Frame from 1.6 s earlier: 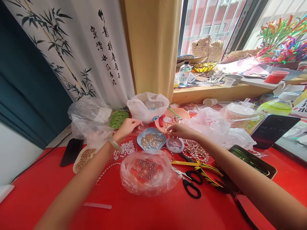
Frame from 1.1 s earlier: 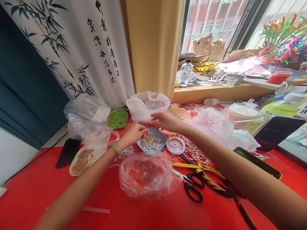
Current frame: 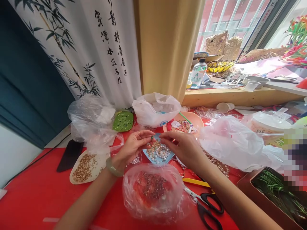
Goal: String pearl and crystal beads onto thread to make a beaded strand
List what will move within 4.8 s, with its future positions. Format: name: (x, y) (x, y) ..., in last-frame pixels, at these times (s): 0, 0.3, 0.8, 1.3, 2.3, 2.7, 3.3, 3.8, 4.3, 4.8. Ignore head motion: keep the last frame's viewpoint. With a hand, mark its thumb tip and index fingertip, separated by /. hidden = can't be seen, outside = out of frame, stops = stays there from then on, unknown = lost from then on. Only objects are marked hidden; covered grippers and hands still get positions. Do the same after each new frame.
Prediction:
clear beading thread with strung beads: (160, 137) (160, 139) (160, 142) (160, 143) (161, 135) (162, 135) (169, 129) (171, 135) (180, 144) (179, 146)
left hand: (153, 139)/(154, 135) (153, 139)/(156, 136) (156, 142)/(154, 139) (156, 143)/(155, 140) (157, 117)/(156, 119) (151, 61)/(154, 66) (125, 53)/(123, 51) (118, 54)/(114, 55) (116, 86)/(114, 88) (141, 131)/(141, 128)
right hand: (162, 139)/(159, 138) (164, 141)/(162, 143) (164, 142)/(163, 147) (164, 143)/(163, 148) (163, 137)/(161, 138) (163, 138)/(162, 140) (172, 122)/(165, 131) (176, 131)/(169, 137) (183, 149)/(176, 145) (185, 150)/(178, 149)

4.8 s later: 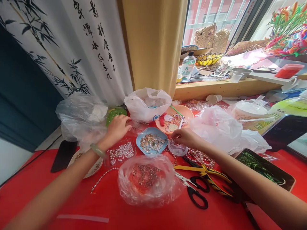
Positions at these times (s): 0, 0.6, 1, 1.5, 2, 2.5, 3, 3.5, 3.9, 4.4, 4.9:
clear beading thread with strung beads: (171, 137) (172, 137) (172, 138) (170, 137) (158, 136) (171, 136) (159, 137) (176, 135) (177, 136) (176, 135) (181, 144)
left hand: (133, 126)/(134, 123) (159, 143)/(159, 143) (158, 139)/(159, 140) (158, 139)/(158, 140) (157, 139)/(159, 139) (158, 139)/(159, 139) (157, 139)/(159, 139) (155, 140)/(155, 140) (154, 140)/(155, 141) (154, 138)/(155, 138) (154, 134)/(154, 134)
right hand: (177, 141)/(170, 140) (177, 140)/(173, 141) (177, 140)/(173, 141) (175, 140)/(172, 141) (161, 137)/(161, 138) (176, 136)/(176, 139) (165, 140)/(163, 142) (179, 135)/(179, 138) (179, 137)/(179, 141) (177, 135)/(177, 142) (180, 145)/(184, 150)

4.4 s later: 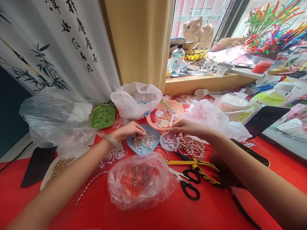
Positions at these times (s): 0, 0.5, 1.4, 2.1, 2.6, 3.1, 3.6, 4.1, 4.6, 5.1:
clear beading thread with strung beads: (168, 131) (173, 139) (165, 136) (168, 135) (169, 134) (168, 138) (167, 136) (162, 133) (179, 134) (162, 130)
left hand: (145, 135)/(147, 136) (145, 131)/(146, 131) (148, 138)/(151, 135) (168, 141)/(171, 143) (166, 143)/(166, 147) (166, 137)/(165, 140) (164, 136)/(161, 140) (160, 132)/(161, 133) (152, 133)/(153, 133) (156, 131)/(158, 131)
right hand: (169, 131)/(169, 138) (172, 141)/(176, 145) (168, 135)/(166, 139) (168, 135)/(167, 140) (169, 134)/(167, 137) (176, 144)/(166, 143) (168, 143)/(161, 140) (165, 140)/(164, 141) (180, 137)/(182, 140) (167, 128)/(166, 132)

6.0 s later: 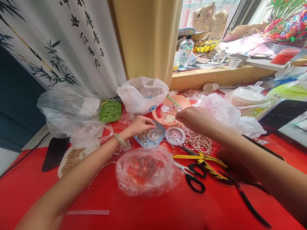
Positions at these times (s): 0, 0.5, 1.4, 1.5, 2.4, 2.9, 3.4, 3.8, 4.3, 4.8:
clear beading thread with strung beads: (176, 118) (166, 125) (158, 118) (158, 118) (157, 121) stops
left hand: (155, 127)/(156, 128) (144, 129)/(149, 130) (144, 128)/(148, 128) (144, 128)/(148, 128) (146, 127)/(146, 127) (151, 121)/(153, 118) (152, 122)/(153, 119) (153, 122)/(155, 120) (149, 123)/(151, 122) (145, 134)/(148, 136)
right hand: (181, 118)/(180, 123) (171, 125)/(167, 128) (159, 117)/(159, 121) (159, 117)/(159, 120) (159, 122)/(158, 124) (161, 123)/(159, 126) (160, 124)/(158, 126) (159, 124)/(157, 126) (157, 122)/(156, 122) (157, 121)/(157, 123)

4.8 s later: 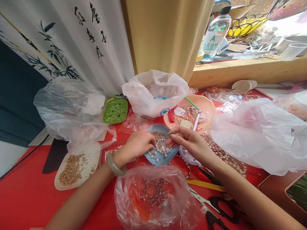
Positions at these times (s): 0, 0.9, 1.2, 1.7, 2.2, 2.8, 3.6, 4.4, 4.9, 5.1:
clear beading thread with strung beads: (168, 134) (169, 139) (169, 140) (169, 140) (169, 141) (168, 136) (170, 135) (170, 137) (168, 138) (168, 139)
left hand: (153, 146)/(155, 148) (165, 137)/(163, 136) (164, 137)/(163, 136) (164, 138)/(164, 137) (164, 138)/(164, 137) (163, 137)/(163, 132) (159, 149)/(160, 151) (161, 146)/(162, 149) (163, 135)/(163, 134) (164, 135)/(163, 135)
right hand: (171, 136)/(170, 136) (173, 144)/(170, 147) (173, 144)/(172, 148) (172, 145)/(170, 149) (172, 146)/(171, 149) (170, 140)/(169, 143) (170, 137)/(170, 141) (171, 138)/(170, 141) (170, 142)/(170, 145) (170, 142)/(169, 146)

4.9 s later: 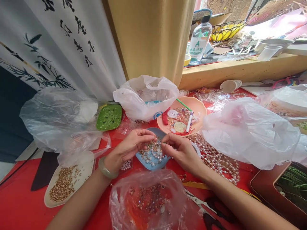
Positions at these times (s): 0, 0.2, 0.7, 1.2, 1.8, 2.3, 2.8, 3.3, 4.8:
left hand: (156, 139)/(155, 138) (157, 138)/(156, 139) (157, 139)/(156, 140) (157, 140)/(156, 140) (156, 139)/(156, 139) (156, 140)/(156, 139) (156, 142)/(156, 139) (157, 142)/(155, 140) (141, 145)/(146, 147)

